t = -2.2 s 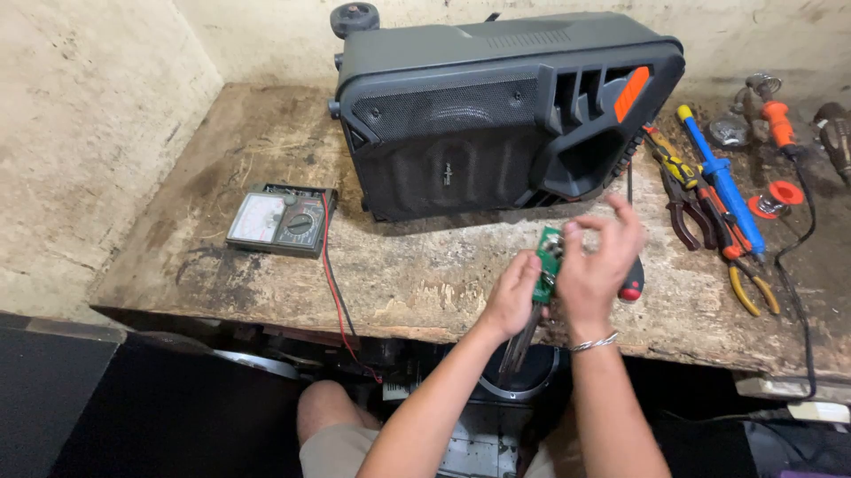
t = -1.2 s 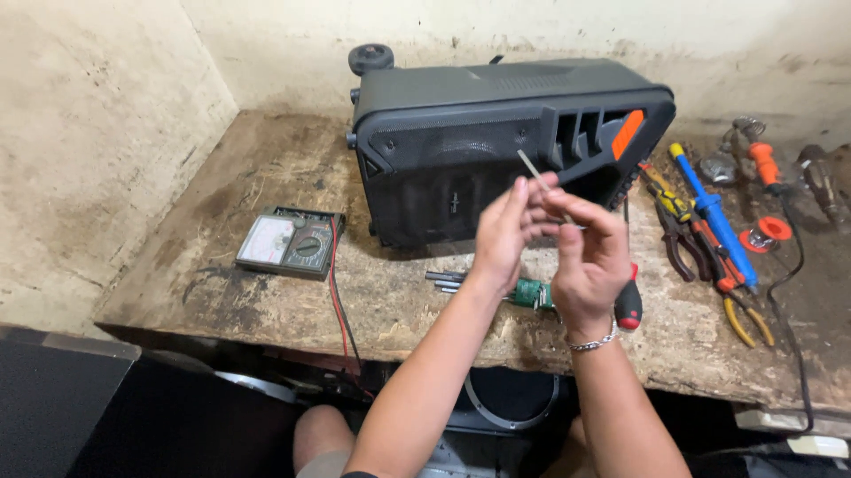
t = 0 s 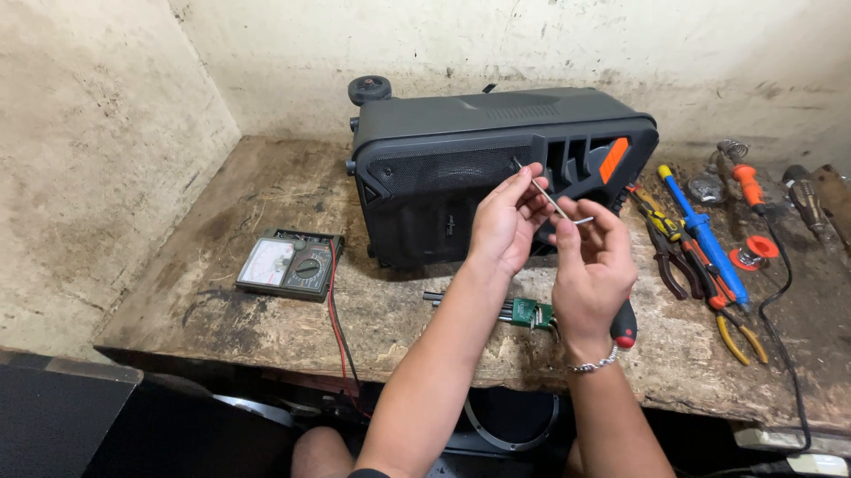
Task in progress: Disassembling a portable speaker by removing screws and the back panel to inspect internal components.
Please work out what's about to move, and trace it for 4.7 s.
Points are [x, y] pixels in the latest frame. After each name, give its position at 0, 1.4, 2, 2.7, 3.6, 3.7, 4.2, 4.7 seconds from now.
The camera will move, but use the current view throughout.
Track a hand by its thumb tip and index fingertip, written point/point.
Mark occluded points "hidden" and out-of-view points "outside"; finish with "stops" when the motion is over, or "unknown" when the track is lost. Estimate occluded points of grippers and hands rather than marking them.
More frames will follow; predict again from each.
left hand: [529, 171]/[539, 168] [522, 171]/[532, 167] [525, 171]/[536, 166] [524, 172]/[537, 166] [537, 179]/[547, 177] [536, 180]/[546, 178] [537, 187]/[548, 180] [538, 187]/[550, 179]
right hand: [564, 222]/[582, 205] [560, 214]/[551, 234] [560, 214]/[561, 211] [554, 215]/[543, 223] [571, 221]/[556, 236] [566, 220]/[560, 236] [559, 225]/[542, 226] [556, 223]/[581, 224]

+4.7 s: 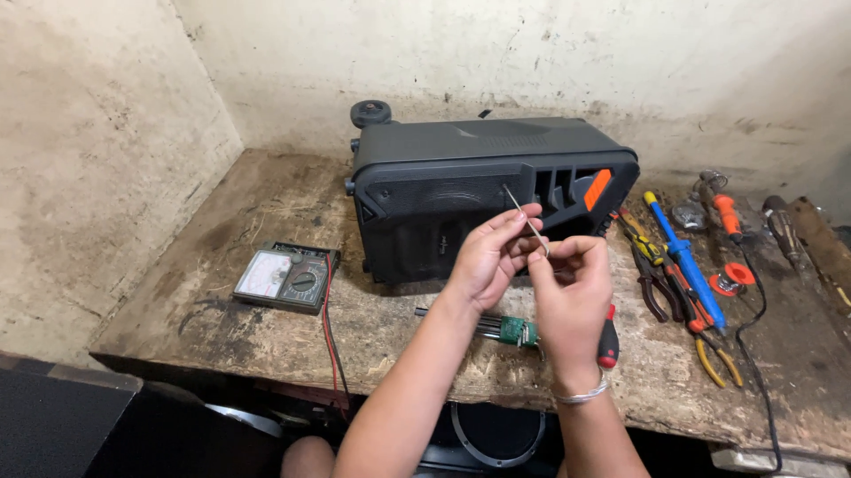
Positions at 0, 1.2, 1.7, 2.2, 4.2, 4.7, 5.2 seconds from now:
thin silver hex key: [528, 222] [533, 221] [539, 233] [561, 321] [543, 297] [540, 257] [536, 198]
black portable speaker: [484, 195] [484, 195] [484, 195] [484, 195] [484, 195] [498, 190] [515, 184]
left hand: [523, 216]/[535, 208] [499, 192]/[510, 175] [510, 193]/[510, 199] [518, 188]/[516, 194] unknown
right hand: [537, 252]/[560, 254] [546, 257]/[542, 246] [554, 260]/[552, 247] [597, 323]/[592, 316] [565, 309]/[563, 300] [629, 237]/[642, 222] [569, 237]/[555, 235]

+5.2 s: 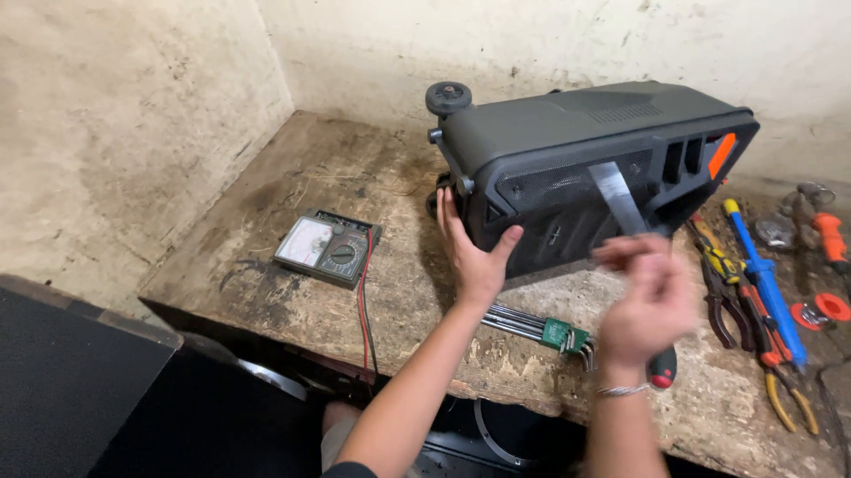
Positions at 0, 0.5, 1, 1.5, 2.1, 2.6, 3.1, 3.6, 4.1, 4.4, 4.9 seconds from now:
thin silver hex key: [621, 202] [538, 229] [540, 228] [541, 227] [555, 238] [556, 236] [553, 228] [551, 224] [566, 223] [550, 223] [561, 226]
left hand: [516, 230]/[445, 191] [540, 222]/[546, 211] [541, 220]/[549, 214] [541, 217]/[547, 212] [536, 209]/[547, 207] [533, 207]/[545, 203] [529, 202]/[542, 194] [527, 191]/[540, 183] [535, 197]/[546, 184] [528, 187]/[540, 178] [527, 197]/[541, 189]
right hand: [657, 253]/[639, 247] [570, 275]/[562, 260] [568, 275]/[561, 258] [570, 273]/[563, 255] [578, 286]/[584, 276] [590, 270]/[585, 275] [579, 254]/[591, 275] [581, 246]/[555, 248] [602, 266]/[584, 238] [578, 260]/[574, 238] [610, 258]/[587, 241]

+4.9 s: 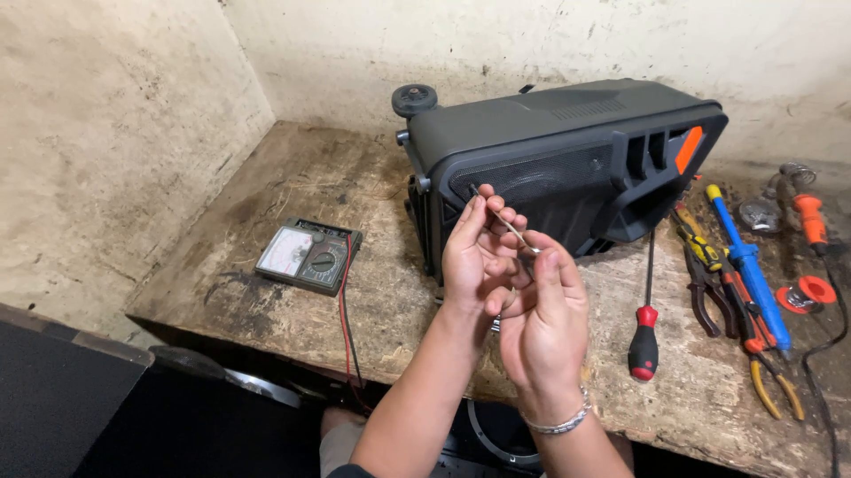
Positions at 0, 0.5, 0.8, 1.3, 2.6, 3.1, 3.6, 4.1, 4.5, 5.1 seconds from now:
thin silver hex key: [508, 224] [486, 226] [491, 230] [507, 249] [501, 243] [517, 244] [519, 238] [505, 263] [517, 284] [530, 306]
analog multimeter with leads: [308, 256] [308, 256] [308, 256] [308, 256] [308, 256] [308, 256] [308, 256] [308, 256] [309, 257] [359, 270]
left hand: [478, 197]/[492, 188] [477, 203]/[491, 189] [478, 205]/[494, 187] [479, 209]/[493, 193] [475, 205]/[477, 197] [489, 197]/[477, 204] [487, 194]/[478, 193] [427, 229]/[429, 244] [261, 220]/[263, 231] [265, 245]/[264, 243]
right hand: [551, 255]/[529, 239] [487, 276]/[471, 274] [506, 271]/[477, 277] [513, 285]/[521, 236] [524, 261]/[512, 258] [539, 259]/[532, 251] [541, 267]/[521, 259] [568, 274]/[562, 268] [546, 272]/[545, 255] [543, 275]/[540, 261]

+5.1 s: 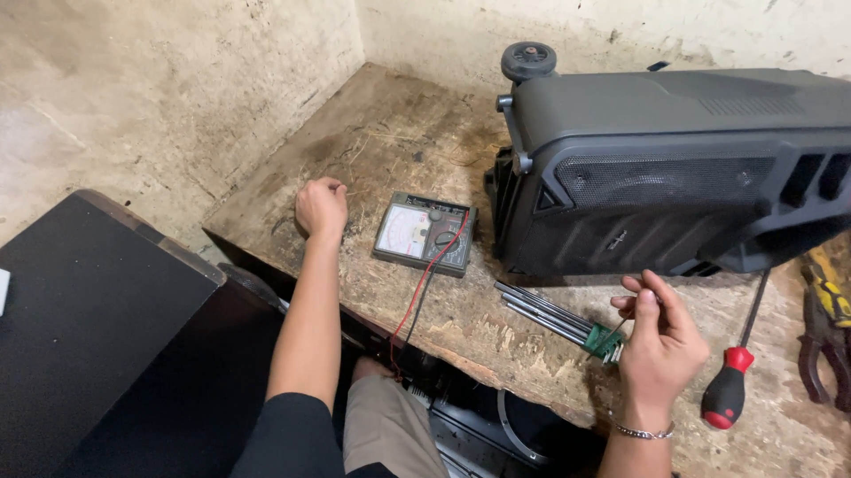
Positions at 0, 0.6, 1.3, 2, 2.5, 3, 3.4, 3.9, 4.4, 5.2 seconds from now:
thin silver hex key: [621, 323] [648, 360] [533, 303] [522, 292] [521, 291] [521, 296] [518, 297] [521, 298] [515, 293] [518, 303]
black portable speaker: [678, 179] [697, 183] [684, 175] [692, 178] stops
left hand: [339, 190]/[339, 187] [573, 260]/[515, 172] [539, 229]/[497, 164] [527, 274]/[525, 273] [526, 273]/[525, 273] [526, 270]/[524, 273] [520, 265]/[524, 267] [521, 265]/[525, 267] [517, 263]/[523, 265] [525, 269]/[526, 267]
right hand: [647, 292]/[647, 275] [681, 300]/[684, 290] [524, 333]/[518, 317] [520, 314]/[509, 307] [520, 313]/[509, 306] [520, 330]/[529, 322] [520, 324]/[512, 315] [510, 333]/[517, 327] [510, 320]/[512, 321] [514, 333]/[522, 324]

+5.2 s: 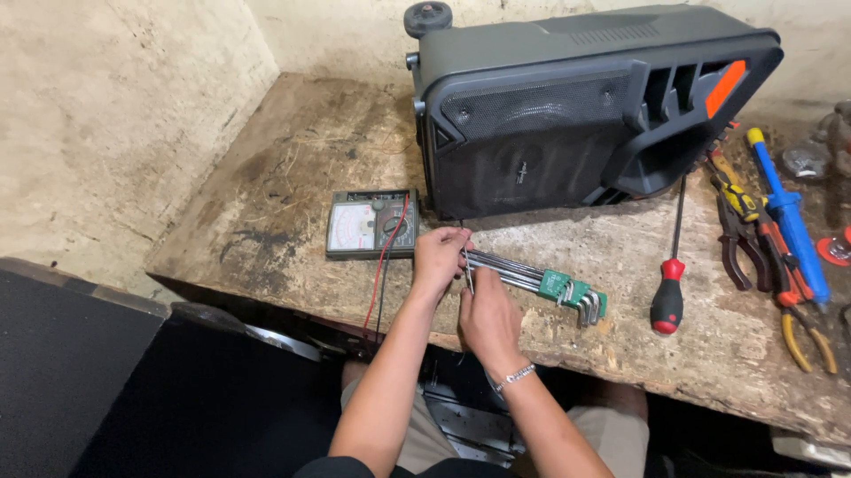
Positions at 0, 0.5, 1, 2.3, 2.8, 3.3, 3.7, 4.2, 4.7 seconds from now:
thin silver hex key: [467, 266] [465, 265] [471, 266] [471, 268] [569, 244] [566, 235] [567, 235] [569, 236] [570, 242]
left hand: [467, 233]/[468, 232] [468, 236]/[467, 235] [471, 233]/[469, 235] [454, 228]/[458, 222] [281, 199]/[276, 207] [514, 243]/[511, 240] [557, 256]/[545, 253] [574, 229]/[575, 239] [571, 222]/[574, 231]
right hand: [468, 293]/[474, 284] [467, 286]/[468, 284] [470, 293]/[475, 274] [482, 304]/[485, 302] [580, 275]/[578, 273] [576, 263]/[573, 260] [578, 265]/[576, 261] [571, 263]/[566, 272] [589, 259]/[574, 281]

